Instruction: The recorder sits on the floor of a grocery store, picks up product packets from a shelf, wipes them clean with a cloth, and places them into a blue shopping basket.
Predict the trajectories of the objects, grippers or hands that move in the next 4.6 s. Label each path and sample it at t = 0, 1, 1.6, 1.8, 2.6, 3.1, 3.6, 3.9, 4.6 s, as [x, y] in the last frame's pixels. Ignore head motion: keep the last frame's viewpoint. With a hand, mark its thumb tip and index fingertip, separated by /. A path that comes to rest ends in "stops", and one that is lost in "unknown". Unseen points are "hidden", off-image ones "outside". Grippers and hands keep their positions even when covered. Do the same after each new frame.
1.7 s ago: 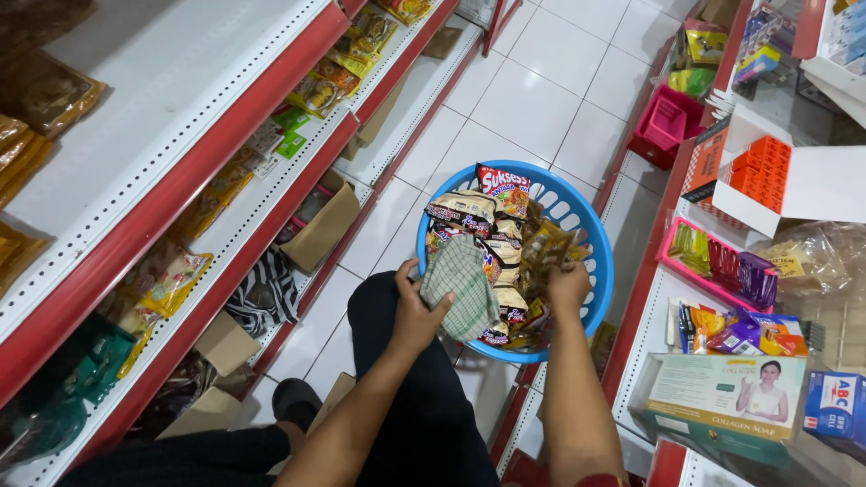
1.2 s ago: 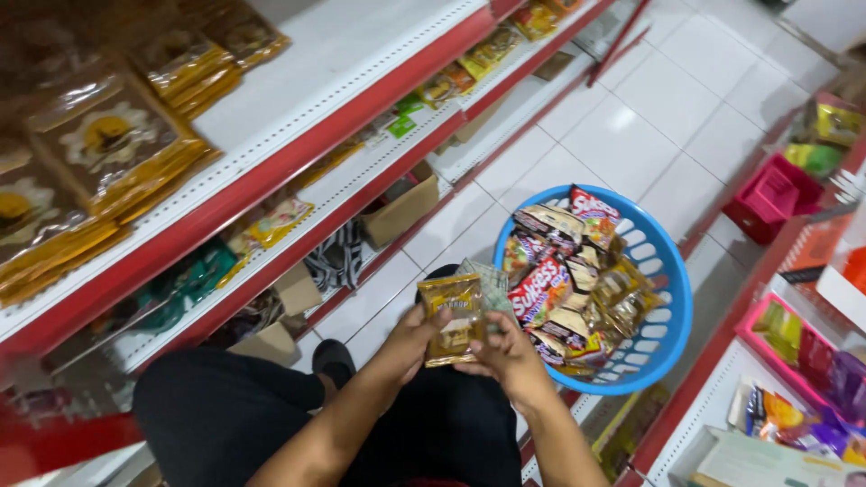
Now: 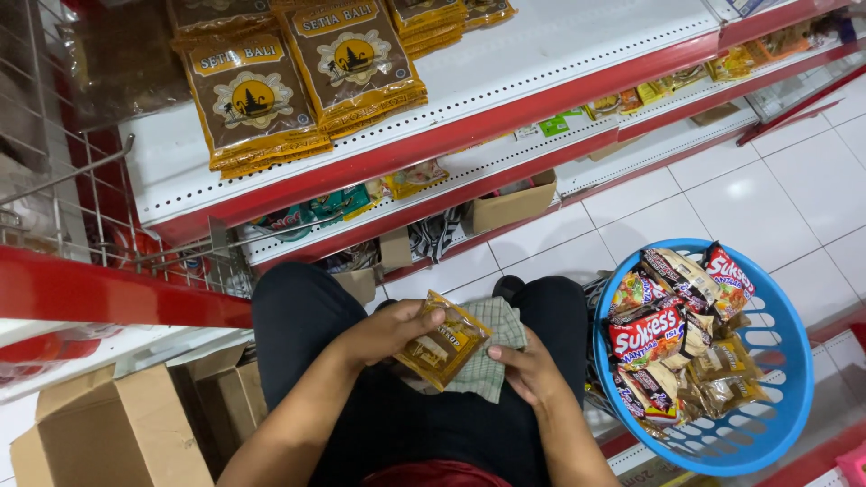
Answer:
green checked cloth: [492, 346] [479, 332] [481, 335] [476, 370] [487, 309] [513, 353] [487, 313] [462, 379] [481, 350]
small gold coffee packet: [441, 341] [431, 328] [441, 373] [450, 347] [454, 348] [433, 306] [442, 287] [448, 275] [479, 288]
left hand: [439, 310]/[454, 321] [424, 311]/[447, 308] [447, 351]/[458, 353] [451, 320]/[468, 334] [448, 294]/[480, 309] [408, 275]/[437, 276] [436, 276]/[469, 281] [424, 253]/[427, 232] [465, 275]/[471, 268]
right hand: [489, 350]/[480, 321] [511, 347]/[504, 322] [494, 350]/[487, 339] [486, 335]/[480, 329] [474, 330]/[471, 289] [529, 340]/[518, 336] [450, 345]/[450, 301] [479, 376]/[467, 363] [501, 335]/[485, 314]

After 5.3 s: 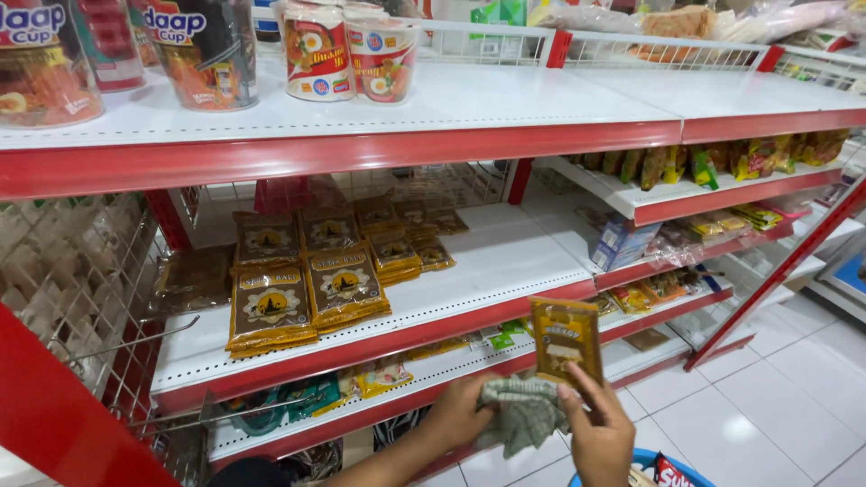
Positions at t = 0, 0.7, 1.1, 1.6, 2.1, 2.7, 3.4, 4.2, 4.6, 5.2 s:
green checked cloth: [521, 411] [504, 326] [495, 320] [524, 301] [521, 303] [521, 304] [521, 302] [509, 340] outside outside
small gold coffee packet: [566, 342] [512, 240] [468, 239] [457, 234] [440, 231] [436, 226] [437, 227] [447, 242] stops
left hand: [492, 411]/[502, 398] [477, 311]/[508, 292] [480, 317]/[490, 305] [494, 308]/[490, 289] [494, 322]/[488, 305] [493, 325]/[481, 303] [494, 308]/[480, 290] [490, 320]/[505, 309] [546, 462]/[550, 450] outside
right hand: [558, 392]/[567, 363] [523, 255]/[553, 235] [481, 246]/[474, 237] [472, 242]/[473, 239] [455, 252]/[454, 232] [448, 245]/[448, 232] [456, 258]/[442, 242] [557, 362]/[556, 355] outside outside

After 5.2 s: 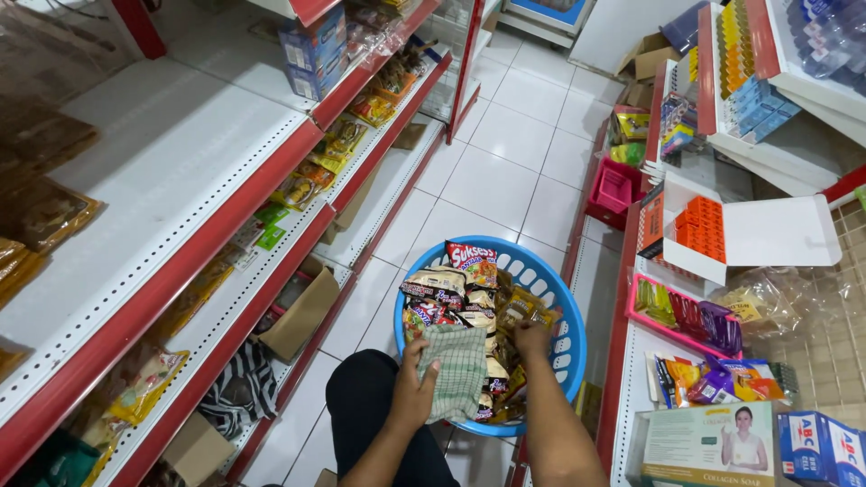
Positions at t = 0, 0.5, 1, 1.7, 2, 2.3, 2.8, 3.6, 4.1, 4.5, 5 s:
green checked cloth: [453, 369] [440, 384] [274, 474] [312, 440] [295, 436] outside [314, 442] outside outside outside outside
small gold coffee packet: [525, 311] [489, 324] outside outside outside outside outside outside outside outside [223, 478]
left hand: [436, 363]/[428, 342] [409, 365]/[434, 358] outside/[241, 459] outside outside/[251, 484] outside/[242, 473] outside/[240, 475] [206, 479]/[236, 455] outside outside/[226, 483] outside/[204, 485]
right hand: [517, 324]/[519, 323] [508, 341]/[506, 332] [306, 443]/[321, 390] [315, 442]/[312, 410] [289, 464]/[276, 425] outside [307, 445]/[307, 418] outside [316, 483]/[319, 474] [306, 476]/[295, 464] [300, 485]/[290, 478]

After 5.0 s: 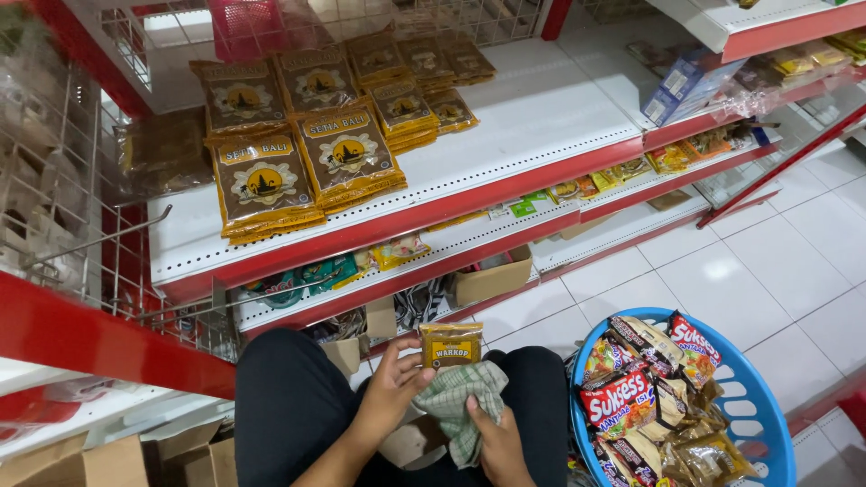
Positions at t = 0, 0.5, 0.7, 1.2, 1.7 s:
green checked cloth: [463, 403] [486, 386] [509, 331] [534, 169] [508, 159]
small gold coffee packet: [451, 349] [533, 325] [610, 318] [643, 165] [492, 72]
left hand: [431, 373]/[421, 344] [460, 394]/[459, 371] [480, 333]/[481, 307] [505, 194]/[526, 154] [517, 211]/[508, 156]
right hand: [471, 399]/[461, 388] [524, 379]/[532, 350] [600, 352]/[606, 339] [645, 196]/[665, 169] [505, 71]/[500, 67]

